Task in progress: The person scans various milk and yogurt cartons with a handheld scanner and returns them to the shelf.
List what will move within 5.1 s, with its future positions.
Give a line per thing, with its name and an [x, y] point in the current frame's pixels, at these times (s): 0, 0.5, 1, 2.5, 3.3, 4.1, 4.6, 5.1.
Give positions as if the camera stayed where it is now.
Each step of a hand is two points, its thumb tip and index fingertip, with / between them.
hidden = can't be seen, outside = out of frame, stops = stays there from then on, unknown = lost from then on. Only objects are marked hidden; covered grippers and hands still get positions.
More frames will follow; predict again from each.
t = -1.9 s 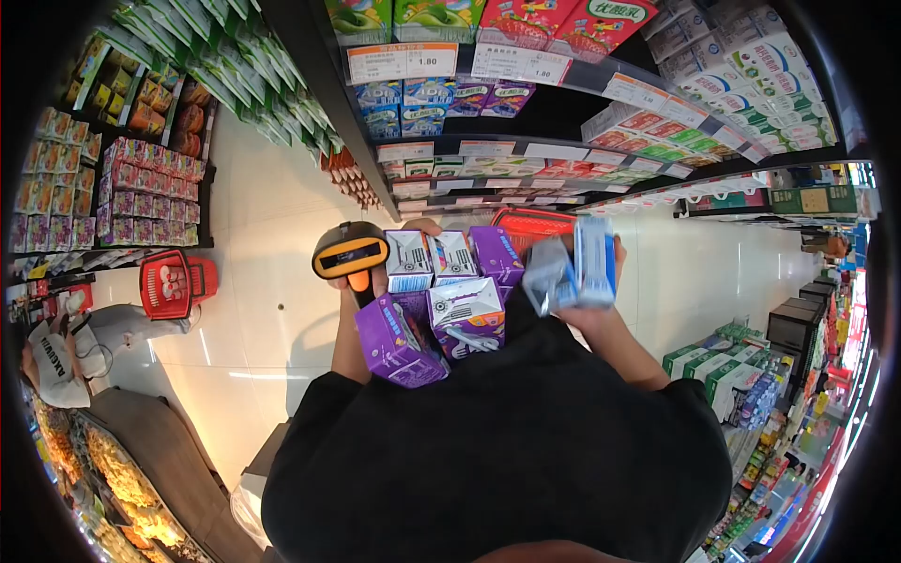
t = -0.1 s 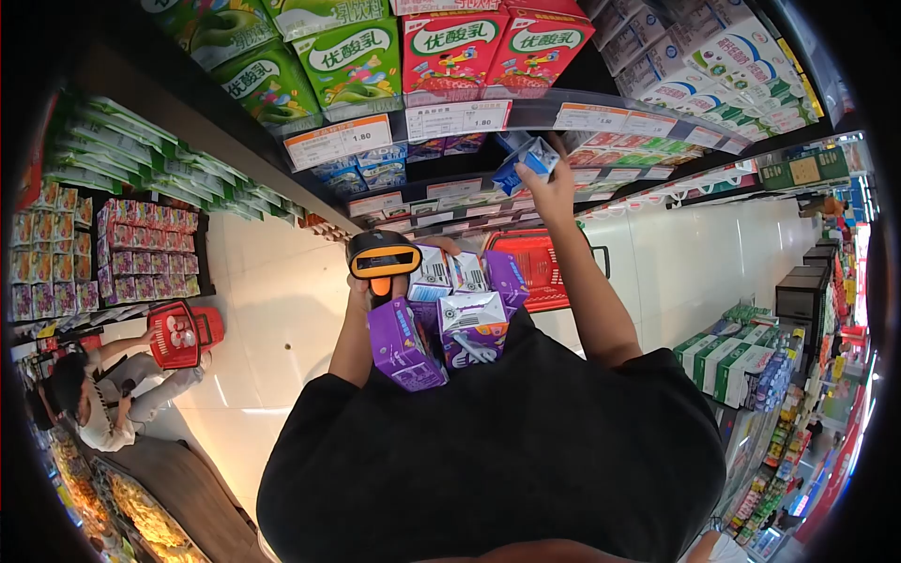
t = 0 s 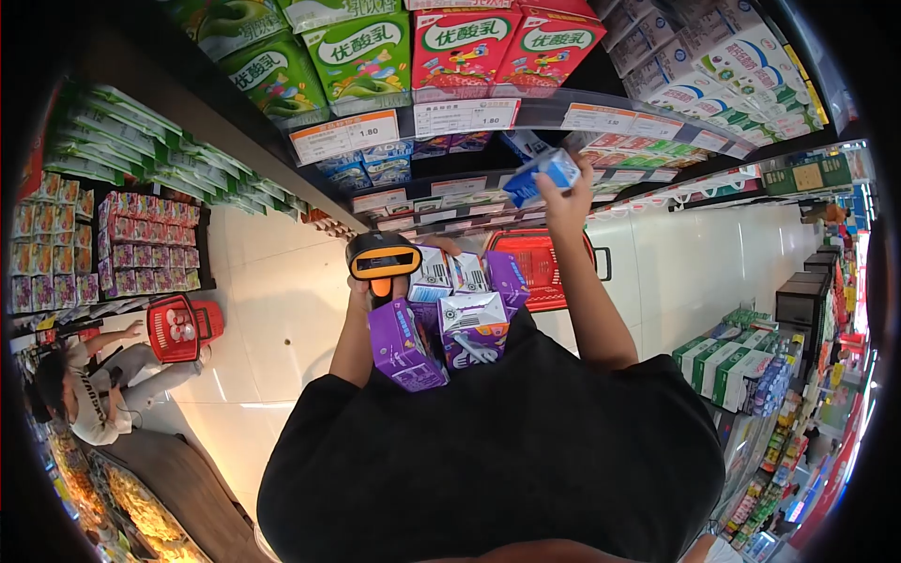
black and orange barcode scanner: [383, 260] [378, 266] [370, 269] [364, 276] [370, 273] [361, 262] [358, 242] [365, 239]
blue and white yogurt carton: [542, 179] [543, 199] [546, 207] [604, 57] stops
blue and white yogurt carton: [525, 145] [525, 145] [525, 145] [525, 145] [557, 190] [719, 136] [652, 190] [689, 76]
purple yogurt drink carton: [405, 345] [403, 351] [396, 354] [392, 361] [395, 358] [391, 349] [387, 331] [387, 328]
purple yogurt drink carton: [505, 280] [502, 283] [497, 286] [489, 289] [497, 293] [495, 282] [489, 266] [492, 263]
purple yogurt drink carton: [474, 329] [468, 334] [461, 337] [455, 341] [460, 341] [457, 328] [452, 311] [453, 308]
purple yogurt drink carton: [467, 273] [465, 279] [457, 281] [449, 286] [457, 286] [453, 272] [449, 256] [451, 251]
purple yogurt drink carton: [429, 276] [425, 286] [417, 287] [410, 291] [418, 289] [411, 277] [408, 259] [410, 255]
left hand: [346, 286]/[409, 290] [347, 286]/[418, 271] [347, 288]/[425, 268] [359, 294]/[394, 298] [365, 297]/[405, 293] [365, 260]/[407, 256] [362, 254]/[403, 250] [353, 255]/[394, 249]
right hand: [530, 178]/[550, 157] [567, 193]/[534, 190] [571, 210]/[529, 192] [588, 150]/[587, 137] [574, 187]/[539, 177] [773, 202]/[760, 123] [694, 166]/[643, 115] [671, 71]/[726, 75]

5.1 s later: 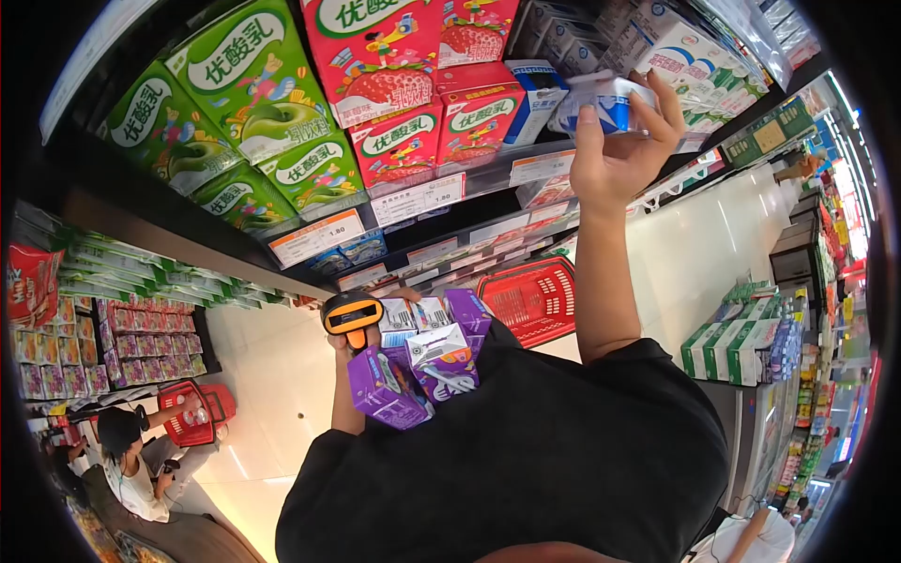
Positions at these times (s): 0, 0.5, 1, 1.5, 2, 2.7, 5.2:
black and orange barcode scanner: [353, 315] [359, 316] [362, 328] [364, 340] [364, 352] [374, 347] hidden
blue and white yogurt carton: [602, 108] [576, 89] [575, 104] stops
purple yogurt drink carton: [387, 388] [393, 390] [397, 403] [400, 415] [395, 420] [378, 415] [429, 220]
purple yogurt drink carton: [469, 315] [474, 319] [478, 332] [478, 344] [468, 350] [474, 348] hidden
purple yogurt drink carton: [442, 362] [449, 365] [451, 377] [453, 390] [448, 396] [468, 373] hidden
purple yogurt drink carton: [431, 312] [436, 316] [441, 329] [443, 341] [433, 351] [442, 348] hidden
purple yogurt drink carton: [396, 322] [403, 326] [406, 338] [408, 352] [404, 362] [411, 355] hidden
left hand: [346, 330]/[381, 319] [346, 345]/[381, 331] [356, 347]/[388, 337] [350, 368]/[382, 358] [333, 382]/[372, 361] [345, 387]/[393, 366] unknown
right hand: [587, 107]/[637, 96] [571, 101]/[585, 76] [626, 122]/[613, 64] [592, 91]/[558, 53] [581, 150]/[585, 91] [394, 446]/[391, 417] [426, 237]/[435, 210]

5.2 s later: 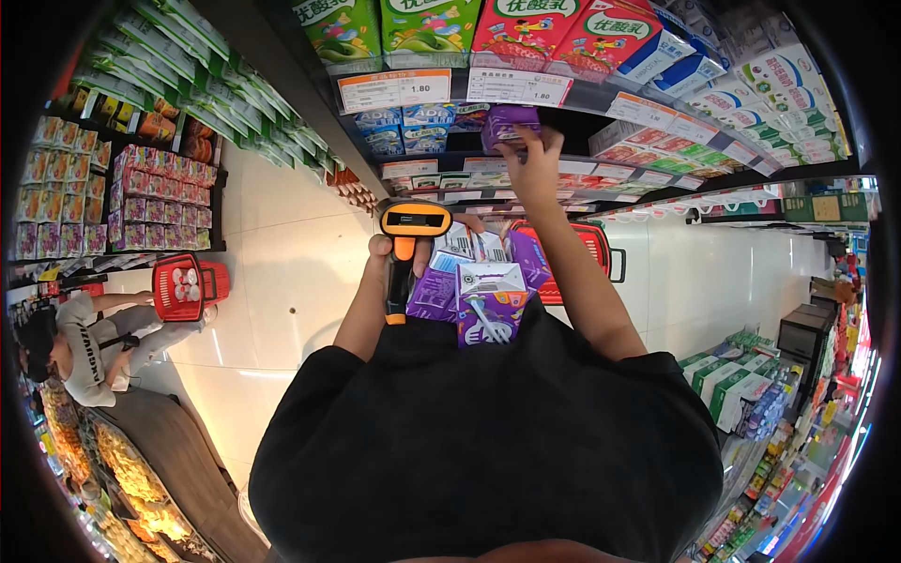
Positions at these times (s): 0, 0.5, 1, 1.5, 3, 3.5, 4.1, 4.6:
purple yogurt drink carton: [510, 129] [469, 129] stops
purple yogurt drink carton: hidden hidden [524, 254] [548, 200] [542, 204] [538, 195] [550, 127] [549, 128]
right hand: [499, 147]/[519, 122] [525, 228]/[513, 186] [520, 278]/[517, 213] [572, 182]/[533, 175] [567, 208]/[527, 184] [549, 205]/[530, 185] [551, 133]/[562, 116] [559, 133]/[572, 112]

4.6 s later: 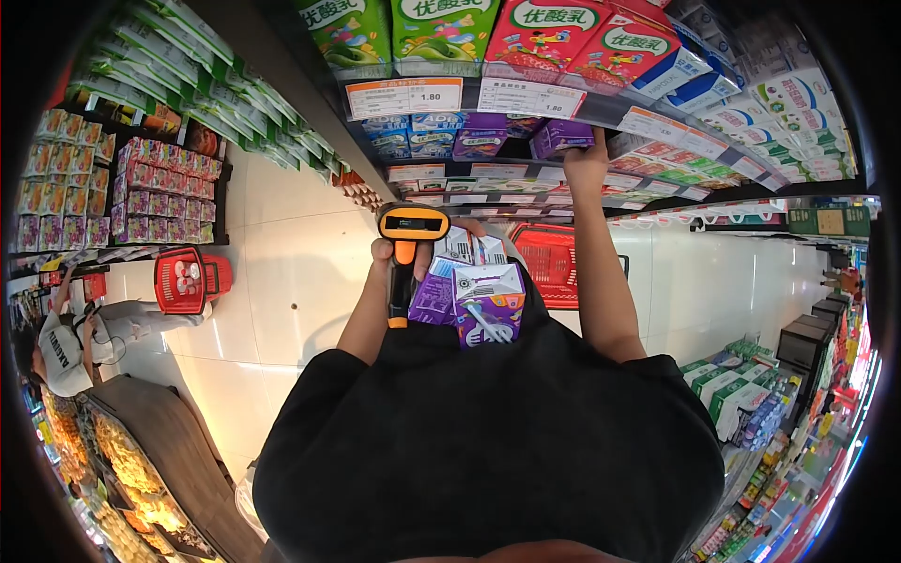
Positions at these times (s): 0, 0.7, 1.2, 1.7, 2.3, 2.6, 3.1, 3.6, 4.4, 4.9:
black and orange barcode scanner: [412, 228] [413, 223] [423, 217] [413, 223] [416, 225] [420, 224] [421, 226] [419, 223] [422, 215] [423, 210]
purple yogurt drink carton: [562, 138] [521, 143] stops
purple yogurt drink carton: [489, 304] [489, 301] [506, 288] [549, 225] [555, 206] [543, 219] [566, 202] [548, 128] [488, 124] [487, 123]
purple yogurt drink carton: [489, 251] [486, 249] [467, 292] [476, 285] [477, 286] [481, 283] [481, 285] [478, 286] [481, 277] [483, 271]
left hand: [375, 245]/[419, 262] [384, 241]/[425, 261] [388, 239]/[428, 261] [374, 252]/[418, 270] [379, 264]/[426, 280] [382, 254]/[428, 271] [381, 248]/[428, 263] [383, 238]/[429, 253] unknown
right hand: [570, 142]/[585, 121] [557, 173]/[567, 151] [517, 276]/[509, 243] [582, 213]/[542, 193] [580, 210]/[559, 203] [564, 219]/[538, 213] [560, 217]/[555, 194] [546, 130]/[553, 112] [510, 128]/[520, 113] [484, 270]/[487, 231]

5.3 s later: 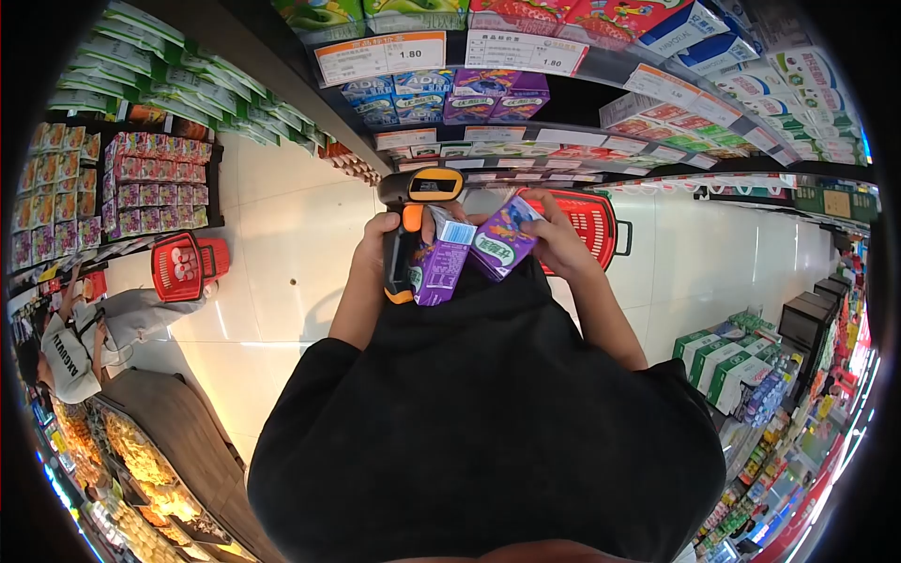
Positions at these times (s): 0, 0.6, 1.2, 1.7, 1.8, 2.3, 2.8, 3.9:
black and orange barcode scanner: [422, 191] [435, 196] [430, 193] [389, 156] [383, 153] [373, 183] [401, 305] [377, 261]
purple yogurt drink carton: [505, 236] [589, 133] [535, 82] stops
purple yogurt drink carton: [445, 260] [449, 260] [452, 255] [430, 207] [431, 195] [565, 155] [533, 102] [538, 113]
left hand: [391, 215]/[428, 239] [406, 213]/[441, 240] [399, 215]/[438, 234] [377, 176]/[404, 171] [381, 172]/[402, 166] [381, 206]/[391, 200] [413, 299]/[406, 302] [385, 277]/[375, 274]
right hand: [528, 217]/[521, 205] [579, 152]/[590, 128] [548, 80]/[553, 59] [549, 144]/[558, 120] [494, 198]/[500, 163] [575, 175]/[599, 145] [561, 108]/[561, 80] [553, 247]/[549, 250]

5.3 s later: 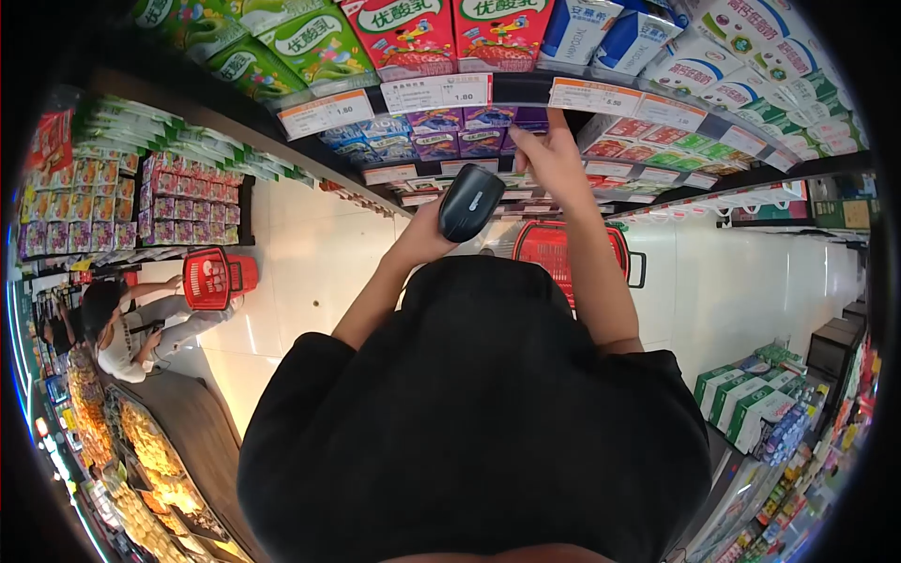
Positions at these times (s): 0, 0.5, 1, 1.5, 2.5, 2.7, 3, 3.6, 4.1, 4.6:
black and orange barcode scanner: [470, 203] [448, 171] [561, 184] [557, 182] [548, 179] [549, 177] [543, 172] [460, 181] [452, 201] [465, 210]
purple yogurt drink carton: [527, 129] [528, 129] [528, 129] [528, 129] [528, 129] [528, 129] [528, 129] [528, 129] [521, 136] [509, 139]
left hand: [471, 236]/[473, 203] [478, 212]/[462, 181] [400, 173]/[394, 144] [396, 140]/[366, 109] [365, 135]/[362, 104] [368, 138]/[360, 108] [369, 143]/[360, 112] [460, 231]/[455, 201] [447, 232]/[451, 193] [455, 233]/[460, 200]
right hand: [517, 124]/[539, 84] [485, 202]/[489, 177] [522, 202]/[526, 178] [522, 200]/[525, 180] [517, 196]/[519, 174] [518, 196]/[519, 174] [516, 194]/[516, 177] [498, 198]/[499, 164] [508, 122]/[510, 101] [513, 131]/[523, 88]

